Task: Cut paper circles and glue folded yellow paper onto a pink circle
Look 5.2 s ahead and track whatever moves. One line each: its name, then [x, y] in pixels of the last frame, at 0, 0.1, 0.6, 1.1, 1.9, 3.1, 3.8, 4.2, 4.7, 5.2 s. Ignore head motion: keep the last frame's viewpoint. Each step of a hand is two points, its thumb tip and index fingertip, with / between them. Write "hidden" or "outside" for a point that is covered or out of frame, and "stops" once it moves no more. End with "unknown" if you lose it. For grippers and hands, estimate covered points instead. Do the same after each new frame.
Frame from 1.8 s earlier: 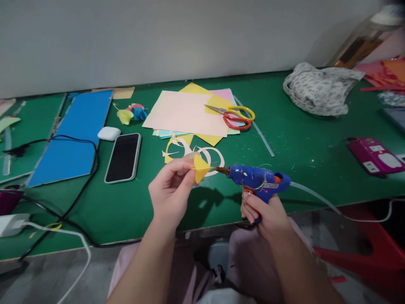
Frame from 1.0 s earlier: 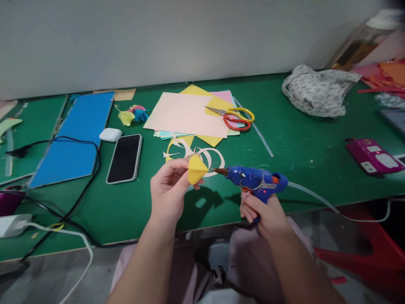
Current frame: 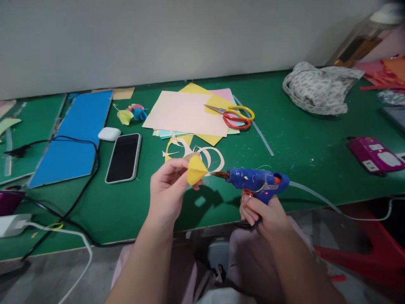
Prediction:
blue hot glue gun: [257, 182] [259, 181] [257, 181] [263, 166] [243, 153] [248, 168] hidden hidden hidden hidden
folded yellow paper: [196, 171] [198, 171] [198, 171] [165, 153] [136, 136] [134, 119] [171, 131] [174, 141] [171, 148] [167, 147]
pale pink paper circle: [189, 157] [189, 157] [189, 157] [189, 157] [189, 157] [189, 157] [229, 122] [224, 126] [217, 133] [208, 134]
left hand: [196, 174]/[190, 168] [197, 174]/[191, 168] [197, 173]/[192, 168] [166, 156]/[160, 152] [132, 138]/[133, 137] [135, 118]/[133, 125] [167, 132]/[165, 128] [168, 145]/[151, 127] [165, 147]/[152, 138] [162, 146]/[145, 141]
right hand: [241, 195]/[246, 203] [241, 195]/[248, 204] [240, 193]/[245, 201] [250, 175]/[249, 186] [237, 160]/[241, 163] [164, 180]/[162, 151] [222, 131]/[226, 120] [220, 138]/[224, 131] [215, 143]/[210, 142] [207, 143]/[194, 143]

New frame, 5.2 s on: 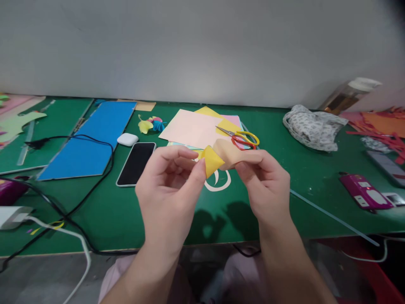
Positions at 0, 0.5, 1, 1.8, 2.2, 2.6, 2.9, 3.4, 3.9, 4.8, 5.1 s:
folded yellow paper: [213, 161] [213, 161] [214, 162] [213, 162] [214, 162] [215, 162] [216, 164] [215, 163] [215, 164] [222, 163] [223, 164]
pale pink paper circle: [232, 155] [230, 153] [230, 153] [230, 153] [230, 153] [231, 153] [231, 154] [230, 155] [230, 156] [223, 152] [224, 152]
left hand: [207, 160]/[200, 155] [209, 161]/[200, 156] [210, 162]/[201, 157] [210, 162]/[201, 158] [212, 163]/[202, 159] [212, 165]/[204, 157] [214, 167]/[205, 159] [214, 166]/[206, 159] [214, 164]/[207, 159] [217, 173]/[226, 161] [218, 170]/[224, 165]
right hand: [236, 162]/[230, 161] [233, 162]/[228, 161] [232, 162]/[227, 160] [231, 164]/[226, 161] [230, 163]/[226, 161] [227, 169]/[232, 158] [232, 167]/[237, 159] [234, 166]/[236, 160] [234, 167]/[234, 162] [237, 168]/[227, 160] [239, 166]/[228, 159]

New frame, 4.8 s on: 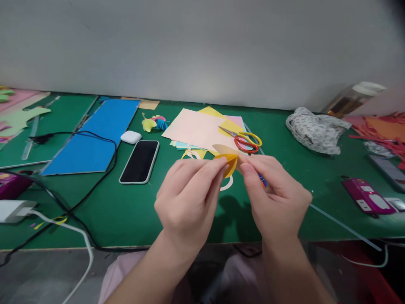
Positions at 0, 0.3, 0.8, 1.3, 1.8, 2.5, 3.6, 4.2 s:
folded yellow paper: [228, 163] [230, 164] [232, 166] [228, 167] [228, 170] [228, 171] [238, 169] [232, 169]
pale pink paper circle: [230, 152] [231, 152] [231, 152] [228, 153] [227, 155] [226, 155] [234, 155] [225, 158]
left hand: [223, 173]/[233, 161] [224, 170]/[231, 165] [225, 170]/[229, 162] [225, 166]/[224, 157] [226, 167]/[229, 161] [224, 166]/[227, 163] [225, 173]/[228, 163] [226, 176]/[232, 171]

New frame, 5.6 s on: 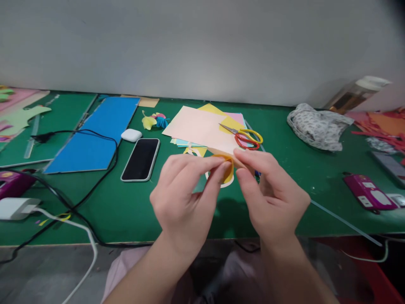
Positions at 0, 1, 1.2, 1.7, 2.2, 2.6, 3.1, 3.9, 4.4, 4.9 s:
folded yellow paper: [226, 166] [232, 166] [233, 165] [219, 159] [222, 162] [223, 163] [221, 164] [232, 166] [228, 177] [226, 174]
pale pink paper circle: [225, 154] [247, 158] [248, 157] [240, 152] [242, 150] [241, 150] [241, 152] [248, 155] [236, 164] [234, 158]
left hand: [224, 168]/[226, 163] [220, 170]/[232, 161] [222, 174]/[234, 163] [220, 166]/[222, 162] [224, 167]/[227, 162] [223, 167]/[229, 160] [223, 168]/[227, 160] [221, 166]/[217, 149] [234, 175]/[221, 136] [224, 172]/[218, 144]
right hand: [240, 171]/[236, 156] [251, 155]/[268, 126] [253, 154]/[267, 124] [236, 168]/[273, 126] [249, 166]/[278, 131] [248, 165]/[277, 132] [245, 167]/[278, 134] [257, 159]/[260, 154] [250, 166]/[249, 161] [250, 161]/[261, 148]

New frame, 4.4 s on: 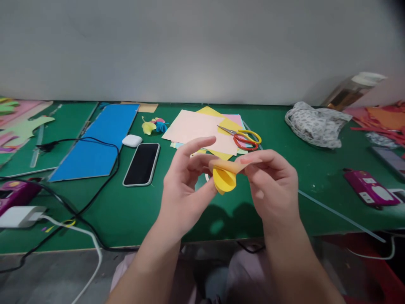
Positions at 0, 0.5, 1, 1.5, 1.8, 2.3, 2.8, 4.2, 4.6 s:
folded yellow paper: [224, 179] [222, 176] [222, 169] [221, 169] [225, 166] [219, 173] [220, 173] [224, 171] [224, 169]
pale pink paper circle: [232, 165] [229, 160] [220, 157] [223, 150] [224, 147] [214, 166] [208, 167] [229, 158] [230, 156]
left hand: [230, 177]/[216, 140] [221, 174]/[212, 147] [216, 173]/[215, 146] [215, 173]/[214, 149] [217, 172]/[215, 149] [215, 172]/[216, 153] [217, 175]/[215, 149] [226, 172]/[214, 147] [224, 171]/[212, 146]
right hand: [245, 168]/[244, 162] [245, 162]/[255, 149] [228, 169]/[225, 166] [229, 171]/[226, 166] [240, 169]/[235, 167] [236, 174]/[230, 177] [251, 164]/[246, 156] [241, 159]/[250, 135] [241, 158]/[251, 134]

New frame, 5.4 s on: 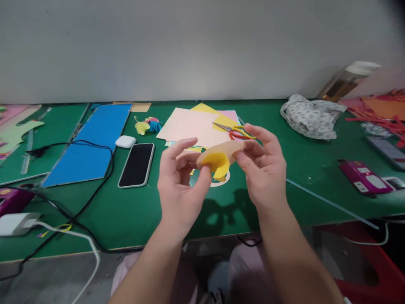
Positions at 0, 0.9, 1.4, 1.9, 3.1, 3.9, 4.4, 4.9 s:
folded yellow paper: [217, 164] [217, 164] [220, 165] [218, 162] [217, 173] [216, 170] [218, 168] [219, 165]
left hand: [212, 167]/[198, 143] [212, 166]/[188, 135] [209, 167]/[188, 135] [210, 166]/[189, 136] [219, 171]/[203, 139] [217, 168]/[204, 141] [217, 168]/[200, 140] [212, 164]/[194, 136]

